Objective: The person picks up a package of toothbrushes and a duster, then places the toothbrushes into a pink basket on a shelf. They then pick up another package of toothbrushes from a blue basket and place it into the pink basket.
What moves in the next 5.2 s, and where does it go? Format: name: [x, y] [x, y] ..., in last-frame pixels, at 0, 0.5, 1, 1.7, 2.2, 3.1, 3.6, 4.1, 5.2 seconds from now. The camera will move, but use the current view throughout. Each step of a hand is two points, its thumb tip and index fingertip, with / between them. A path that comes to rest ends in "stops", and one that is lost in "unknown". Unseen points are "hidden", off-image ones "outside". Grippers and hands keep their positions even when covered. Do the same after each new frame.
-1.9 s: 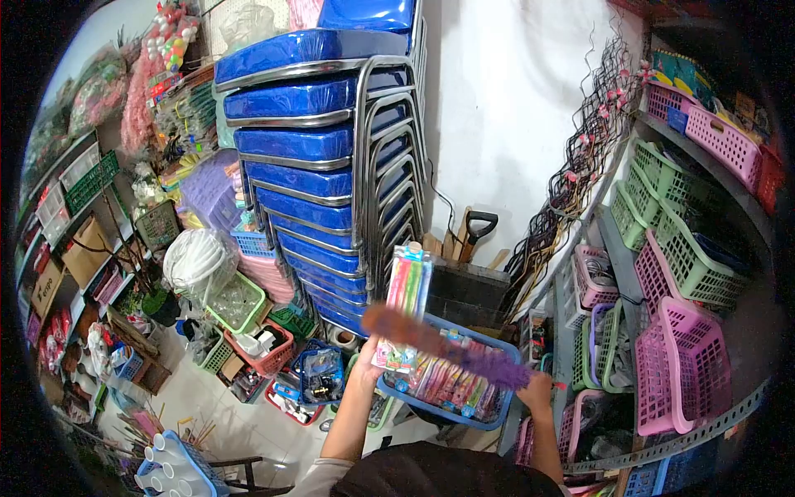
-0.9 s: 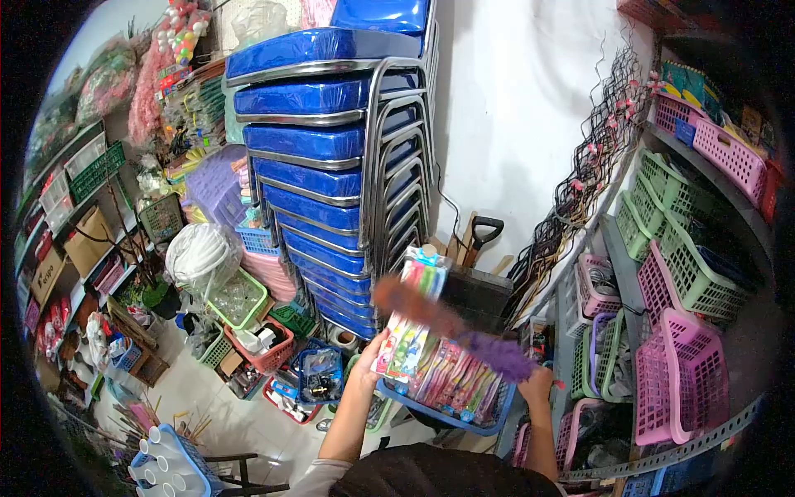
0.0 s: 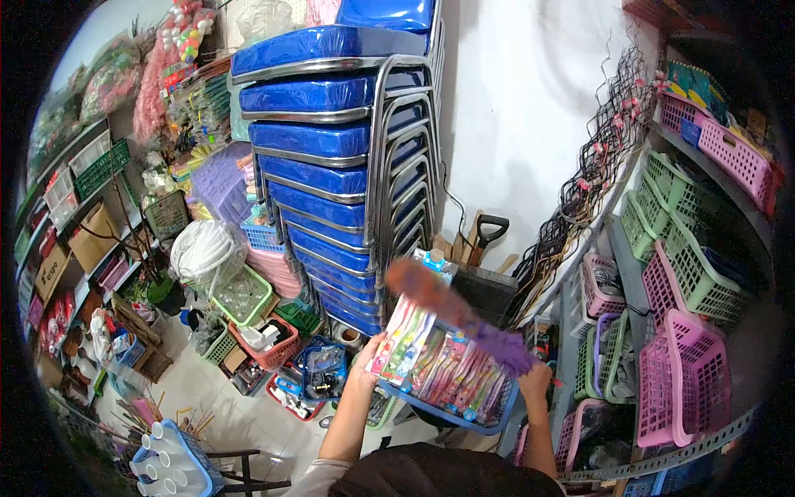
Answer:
purple and orange duster: [466, 322] [424, 389] [436, 389] [439, 352] [440, 344] [443, 346] [457, 361] [463, 377] [456, 358]
bunch of pink and blue toothbrush packs: [410, 321] [393, 311] [395, 318] [391, 326] [393, 325] [400, 331] [419, 347] [445, 353] [669, 386]
left hand: [379, 330]/[405, 327] [374, 326]/[397, 320] [390, 341]/[392, 317] [363, 340]/[379, 331] [366, 335]/[381, 331] [374, 340]/[390, 345] [396, 354]/[411, 358] [424, 359]/[436, 357] [629, 431]/[647, 392]
right hand: [516, 365]/[521, 362] [497, 397]/[498, 387] [509, 390]/[513, 377] [513, 381]/[515, 377] [510, 376]/[512, 374] [500, 390]/[504, 387] [468, 400]/[475, 403] [472, 390]/[489, 381] [637, 434]/[674, 416]

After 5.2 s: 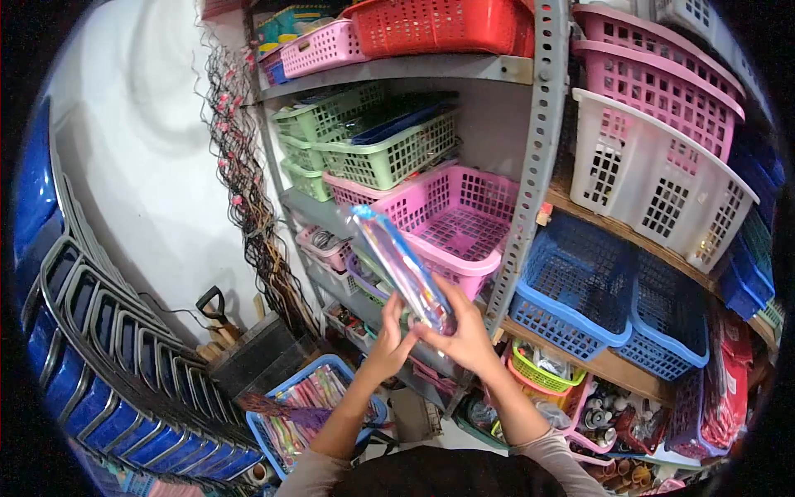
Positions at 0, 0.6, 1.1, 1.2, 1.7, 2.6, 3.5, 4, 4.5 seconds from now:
bunch of pink and blue toothbrush packs: [401, 268] [432, 239] [399, 265] [395, 266] [395, 278] hidden hidden hidden hidden
large pink plastic basket: [450, 226] [443, 227] [432, 235] [430, 235] [430, 234] [447, 222] [444, 231] stops
left hand: [419, 328]/[395, 291] [436, 303]/[428, 270] [411, 326]/[403, 310] [410, 327]/[403, 312] [406, 326]/[400, 311] [429, 272]/[430, 243] [336, 393]/[323, 374] [300, 440]/[283, 437] [291, 442]/[275, 443]
right hand: [418, 329]/[438, 277] [448, 292]/[469, 248] [410, 290]/[407, 256] [405, 292]/[401, 261] [410, 305]/[413, 294] [461, 278]/[457, 258] [337, 393]/[330, 380] [347, 429]/[339, 408] [347, 427]/[340, 412]

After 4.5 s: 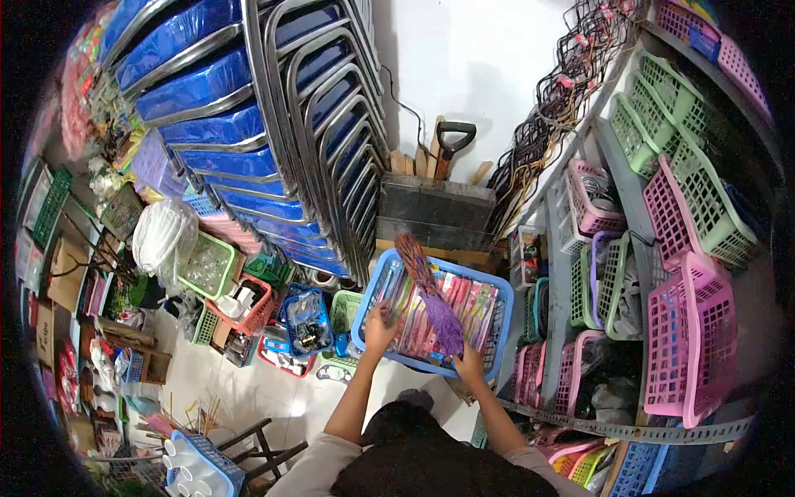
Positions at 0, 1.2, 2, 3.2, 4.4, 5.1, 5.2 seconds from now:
purple and orange duster: [432, 298] [390, 343] [429, 211] [431, 217] [437, 223] [413, 242] [395, 315]
bunch of green and multicolor toothbrush packs: [393, 298] [337, 248] [343, 270] [352, 264] [359, 290] [344, 299] [336, 282]
left hand: [398, 320]/[384, 305] [341, 318]/[325, 275] [341, 334]/[327, 278] [318, 322]/[340, 280] [372, 334]/[357, 284] [315, 309]/[342, 297] [312, 308]/[342, 295]
right hand: [454, 356]/[463, 340] [502, 351]/[495, 331] [528, 288]/[527, 265] [530, 287]/[528, 266] [533, 298]/[538, 268] [508, 297]/[515, 280] [495, 315]/[499, 296]

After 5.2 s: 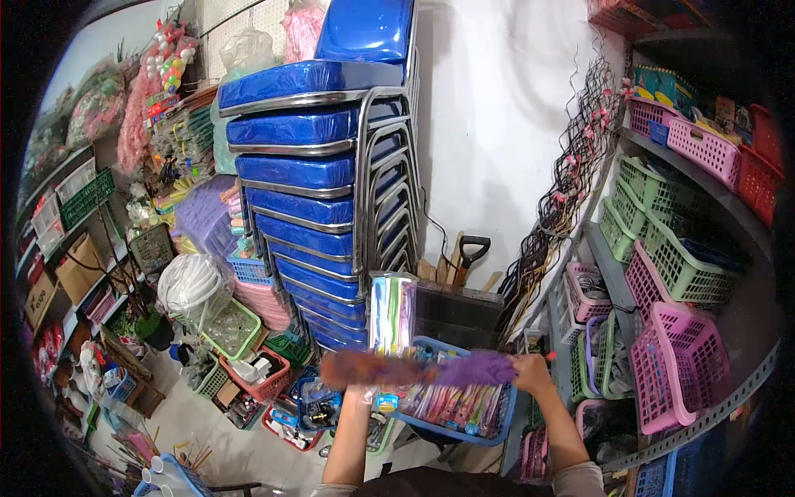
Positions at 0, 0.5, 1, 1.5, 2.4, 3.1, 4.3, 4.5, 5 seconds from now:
purple and orange duster: [429, 370] [422, 385] [418, 392] [455, 330] [467, 366] stops
bunch of green and multicolor toothbrush packs: [391, 335] [392, 336] [392, 338] [408, 364] [483, 362] [665, 372] [652, 370] [644, 374] [664, 373]
large pink plastic basket: [679, 365] [679, 365] [679, 365] [679, 365] [679, 365] [679, 365] [664, 362] [663, 362] [670, 359]
left hand: [371, 351]/[395, 345] [374, 354]/[392, 351] [368, 349]/[388, 347] [392, 371]/[403, 370] [463, 366]/[475, 368] [630, 401]/[642, 375] [608, 400]/[622, 387] [608, 400]/[622, 386] [617, 395]/[635, 378]
right hand: [506, 366]/[508, 354] [500, 375]/[502, 363] [498, 387]/[494, 370] [470, 387]/[475, 388] [492, 380]/[502, 369] [638, 421]/[679, 399] [639, 400]/[664, 368] [636, 417]/[654, 377] [633, 384]/[637, 388]

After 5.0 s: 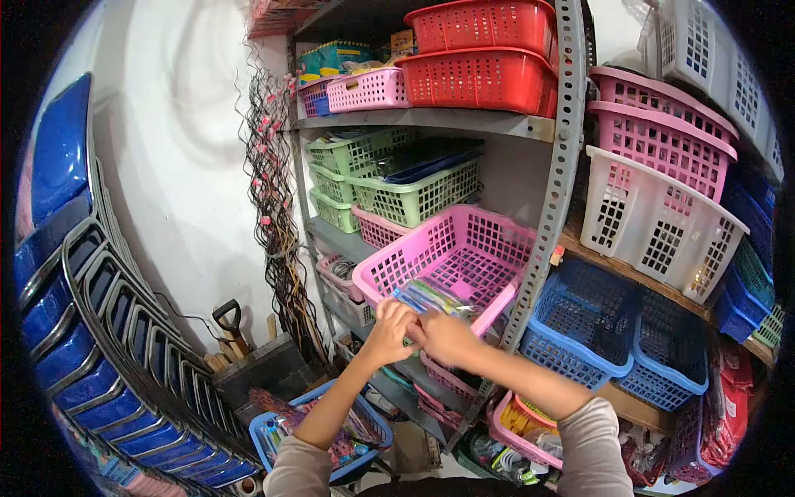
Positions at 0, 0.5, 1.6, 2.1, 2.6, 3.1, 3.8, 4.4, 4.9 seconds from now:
purple and orange duster: [293, 415] [293, 415] [293, 415] [298, 413] [299, 413] [300, 416] [273, 445] stops
bunch of pink and green toothbrush packs: hidden hidden hidden [300, 442] [301, 444] [291, 446] [203, 422] [197, 416] [206, 407]
large pink plastic basket: [450, 271] [465, 262] stops
left hand: [415, 343]/[415, 320] [447, 299]/[452, 274] [347, 411]/[337, 396] [320, 460]/[298, 458] [327, 459]/[317, 460] [303, 459]/[294, 455] [215, 463]/[216, 448] [208, 466]/[223, 451] [212, 475]/[216, 462]
right hand: [414, 328]/[425, 325] [472, 306]/[466, 289] [355, 410]/[350, 398] [356, 443]/[353, 435] [356, 438]/[355, 433] [353, 437]/[355, 428] [355, 417]/[354, 407] [342, 403]/[342, 394] [345, 401]/[340, 389]

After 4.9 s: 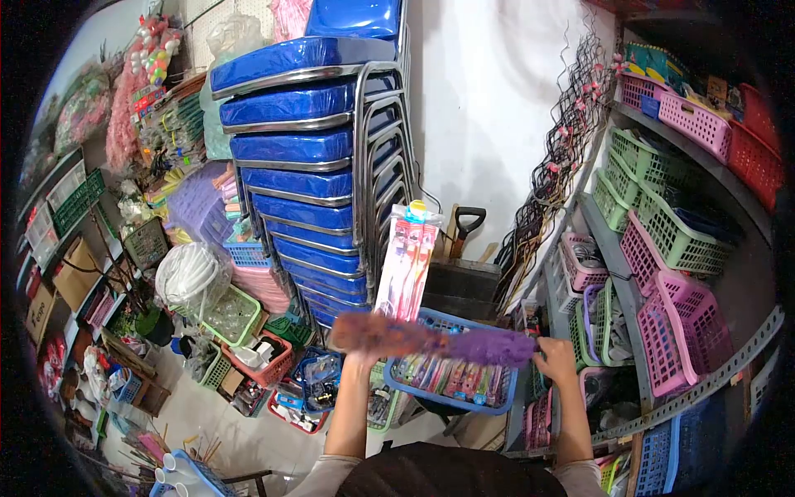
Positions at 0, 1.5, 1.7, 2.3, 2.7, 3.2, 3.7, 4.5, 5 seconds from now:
purple and orange duster: [442, 343] [442, 333] [483, 269] [439, 333] [462, 300] [462, 292] [453, 301] [406, 366] [454, 313]
bunch of pink and green toothbrush packs: [406, 271] [405, 282] [416, 301] [381, 312] [394, 325] [393, 319] [395, 316] [392, 321] [408, 341]
left hand: [355, 320]/[368, 314] [380, 327]/[391, 313] [404, 336]/[400, 305] [364, 324]/[390, 317] [374, 330]/[398, 320] [367, 327]/[398, 317] [373, 329]/[399, 319] [362, 330]/[382, 324] [390, 348]/[410, 348]
right hand: [530, 356]/[537, 344] [530, 354]/[539, 347] [541, 330]/[550, 330] [521, 366]/[530, 362] [524, 358]/[535, 358] [520, 359]/[530, 360] [518, 361]/[526, 359] [486, 391]/[495, 387] [467, 373]/[475, 372]

